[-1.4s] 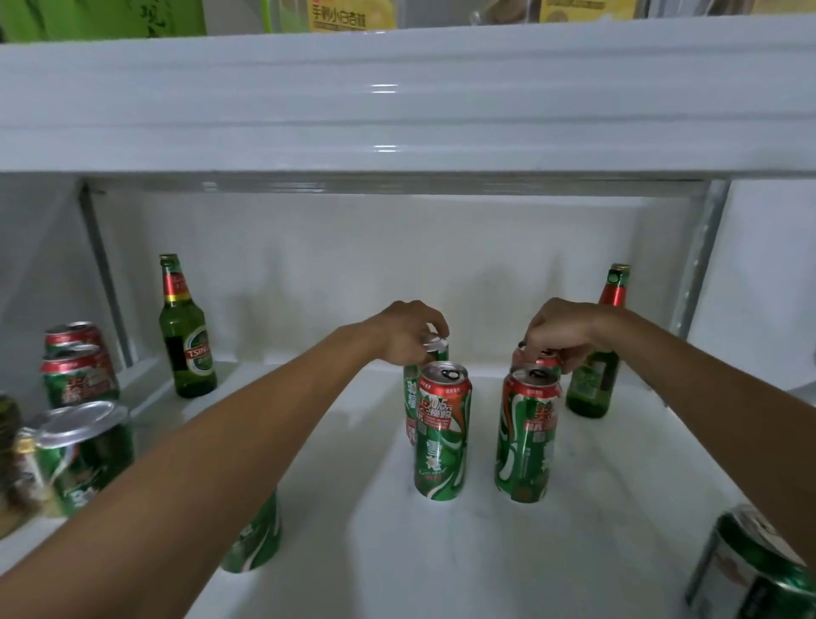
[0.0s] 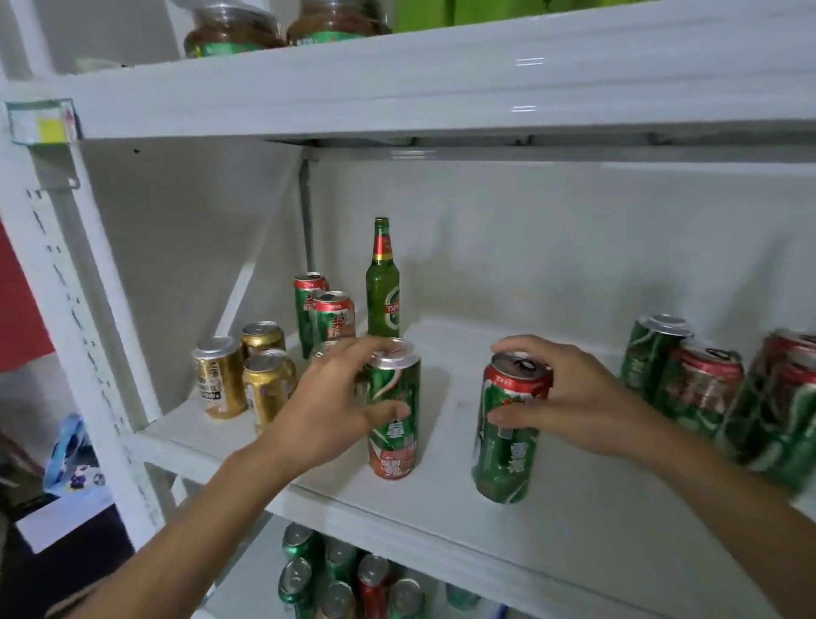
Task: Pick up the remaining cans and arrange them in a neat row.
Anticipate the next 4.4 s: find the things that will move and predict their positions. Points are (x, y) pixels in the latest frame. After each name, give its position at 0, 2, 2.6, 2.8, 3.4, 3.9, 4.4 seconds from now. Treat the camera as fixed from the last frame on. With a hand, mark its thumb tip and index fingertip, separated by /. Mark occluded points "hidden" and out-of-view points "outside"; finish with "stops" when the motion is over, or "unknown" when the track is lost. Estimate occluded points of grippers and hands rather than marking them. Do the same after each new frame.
tall green and red can: (393, 411) (725, 404) stops
tall green and red can: (511, 428) hidden hidden hidden hidden outside outside
tall green and red can: (310, 306) (310, 306) (310, 306) (310, 306) (310, 311) (374, 285) (506, 367)
tall green and red can: (333, 322) (333, 322) (333, 322) (333, 322) (336, 327) (426, 323) (588, 420)

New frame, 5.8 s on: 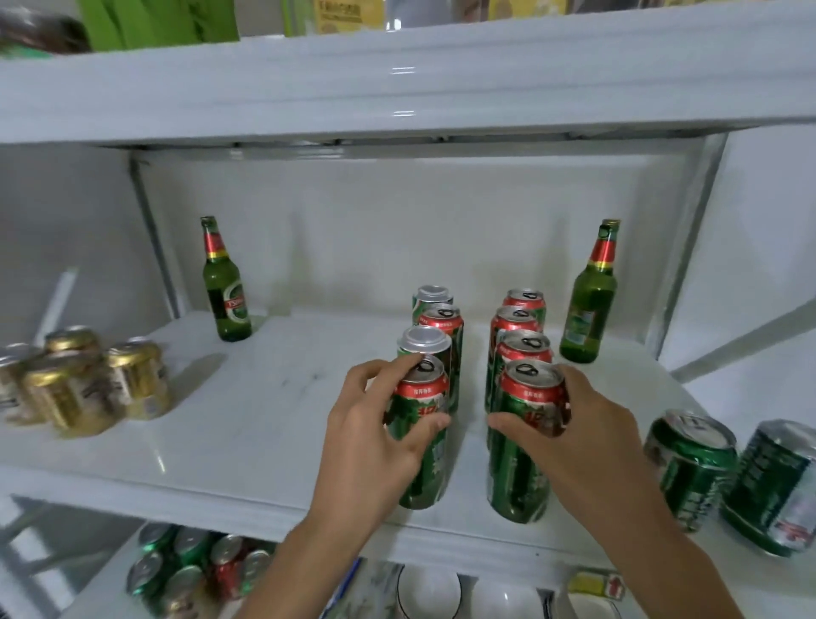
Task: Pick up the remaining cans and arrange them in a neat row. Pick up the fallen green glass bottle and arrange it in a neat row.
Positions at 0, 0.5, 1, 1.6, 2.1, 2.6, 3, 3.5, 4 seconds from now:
tall green and red can: (420, 431) (424, 400) (424, 400) (424, 400) (424, 400) (424, 400) (424, 400) hidden hidden
tall green and red can: (524, 440) (522, 410) (522, 410) (522, 410) (522, 410) (522, 410) hidden hidden hidden
green Tsingtao glass bottle: (224, 287) (224, 287) (224, 287) hidden hidden hidden (187, 290) (130, 290) (133, 284)
green Tsingtao glass bottle: (590, 300) (590, 300) (590, 300) hidden hidden hidden (417, 229) (289, 227) (250, 267)
left hand: (445, 416)/(419, 350) (418, 404)/(388, 326) unknown
right hand: (488, 414)/(531, 364) (552, 346)/(559, 336) unknown

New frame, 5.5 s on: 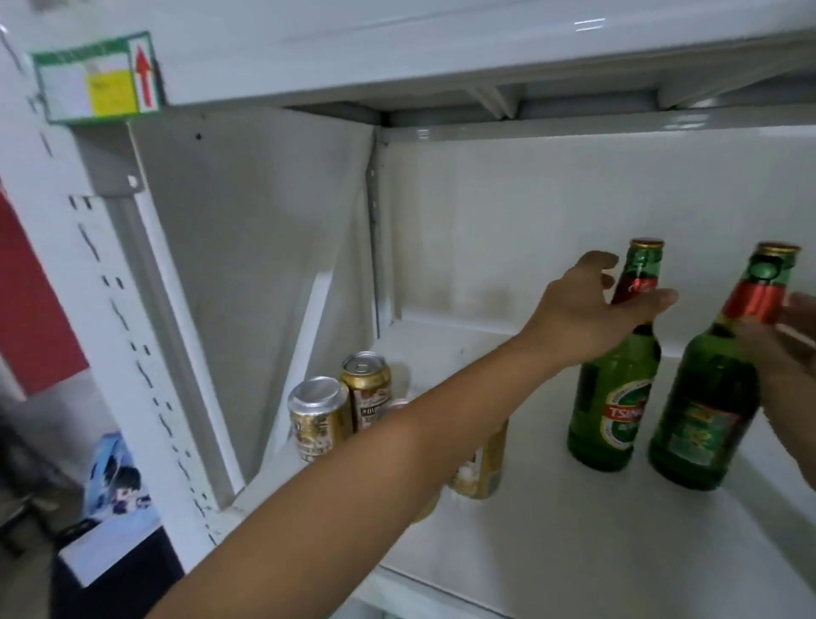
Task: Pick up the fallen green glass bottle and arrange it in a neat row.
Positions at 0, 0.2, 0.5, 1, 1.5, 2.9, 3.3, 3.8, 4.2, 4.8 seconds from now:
short gold can: (320, 419) (320, 419) (326, 422) (334, 426) (340, 429) (355, 438) (360, 439) (353, 417) stops
short gold can: (366, 387) (366, 387) (366, 387) (366, 387) (366, 387) (364, 374) (363, 370) (355, 355) stops
short gold can: (414, 472) (414, 472) (414, 472) (414, 472) (414, 472) (386, 457) (390, 449) (378, 427) stops
short gold can: (481, 459) (481, 459) (481, 459) (481, 459) (466, 412) (436, 390) (420, 379) (404, 363) stops

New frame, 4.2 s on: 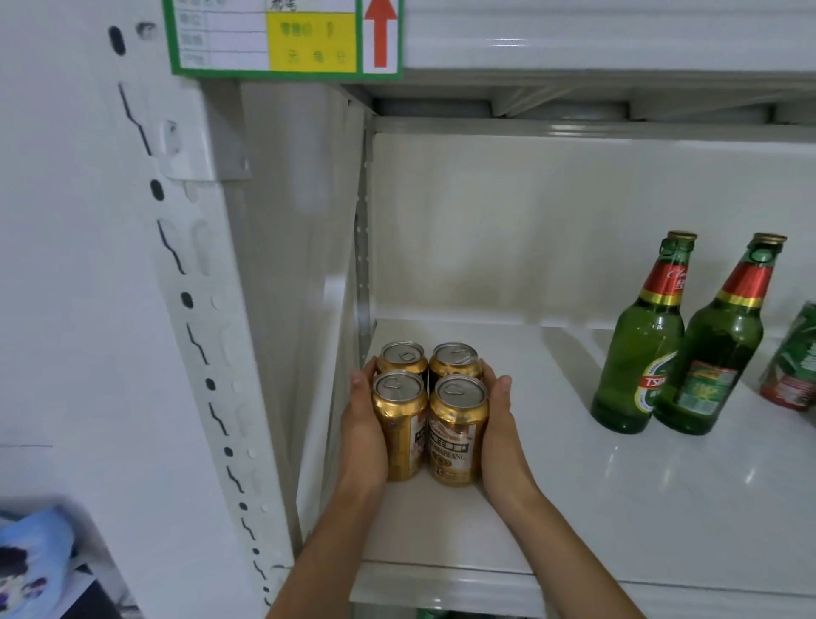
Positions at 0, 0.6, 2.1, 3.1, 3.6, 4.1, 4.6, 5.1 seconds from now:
green Tsingtao glass bottle: (643, 345) (643, 345) (634, 343) (637, 346) (631, 348) stops
green Tsingtao glass bottle: (718, 346) (718, 346) (729, 345) (723, 350) (724, 353) (726, 356) (695, 357) (694, 358)
short gold can: (456, 430) (457, 431) (434, 430) stops
short gold can: (454, 361) (454, 362) (455, 389) stops
left hand: (357, 369)/(387, 355) (349, 377)/(373, 354) (653, 398)/(630, 348) (667, 405)/(620, 359) (658, 426)/(620, 367) (651, 424)/(615, 366) (662, 431)/(614, 367) (662, 434)/(615, 369)
right hand: (498, 370)/(457, 355) (508, 372)/(469, 360) (694, 402)/(713, 362) (691, 409)/(717, 367) (697, 425)/(704, 373) (694, 432)/(703, 380) (677, 435)/(677, 380) (673, 438)/(675, 377)

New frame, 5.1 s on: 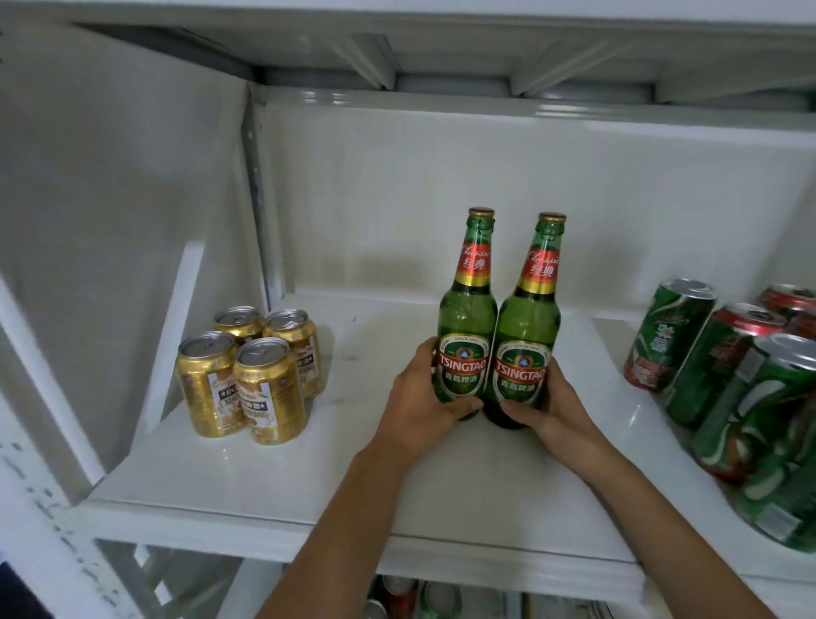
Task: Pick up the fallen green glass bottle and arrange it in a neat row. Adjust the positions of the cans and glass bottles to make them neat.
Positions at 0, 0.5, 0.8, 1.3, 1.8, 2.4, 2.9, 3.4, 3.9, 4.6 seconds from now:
tall green and red can: (788, 485) (788, 485) (788, 485) (788, 485) (811, 453) (792, 460) (787, 456) outside (768, 447) (648, 392)
left hand: (480, 403)/(450, 340) (475, 373)/(436, 310) (616, 441)/(589, 384) outside outside/(781, 445) outside/(789, 457) outside/(774, 443) outside outside/(780, 458) (688, 451)/(641, 395)
right hand: (501, 409)/(515, 351) (567, 437)/(584, 395) outside outside outside outside outside outside outside outside

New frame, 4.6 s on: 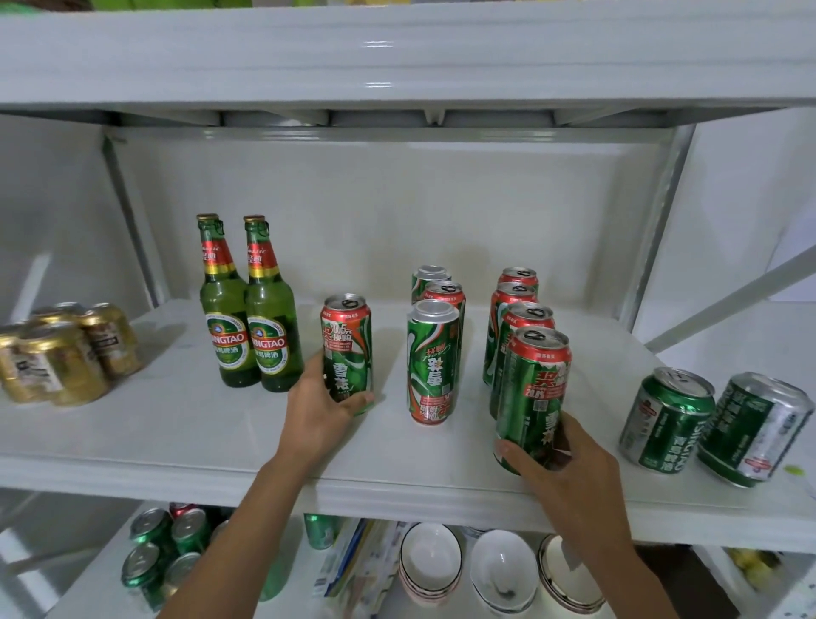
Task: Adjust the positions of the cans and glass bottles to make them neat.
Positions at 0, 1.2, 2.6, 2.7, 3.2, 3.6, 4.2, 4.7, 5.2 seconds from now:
tall green and red can: (432, 362) (432, 362) (444, 377) (445, 375) (444, 376) (457, 343) (460, 344) (444, 368) (442, 363)
tall green and red can: (530, 400) (391, 394) (392, 369) (392, 367) (393, 361) stops
left hand: (374, 396)/(346, 354) (411, 420)/(383, 372) (402, 421)/(364, 360) (409, 420)/(362, 361) (400, 412)/(377, 394) (405, 410)/(381, 407) (401, 414)/(381, 413) (396, 412)/(382, 413) (392, 423)/(391, 420)
right hand: (499, 449)/(525, 417) (421, 436)/(420, 390) (471, 372)/(448, 324) (467, 365)/(448, 321) (469, 366)/(464, 346) (514, 339)/(484, 302) (432, 376)/(462, 351) (413, 399)/(455, 375) (410, 390)/(453, 371)

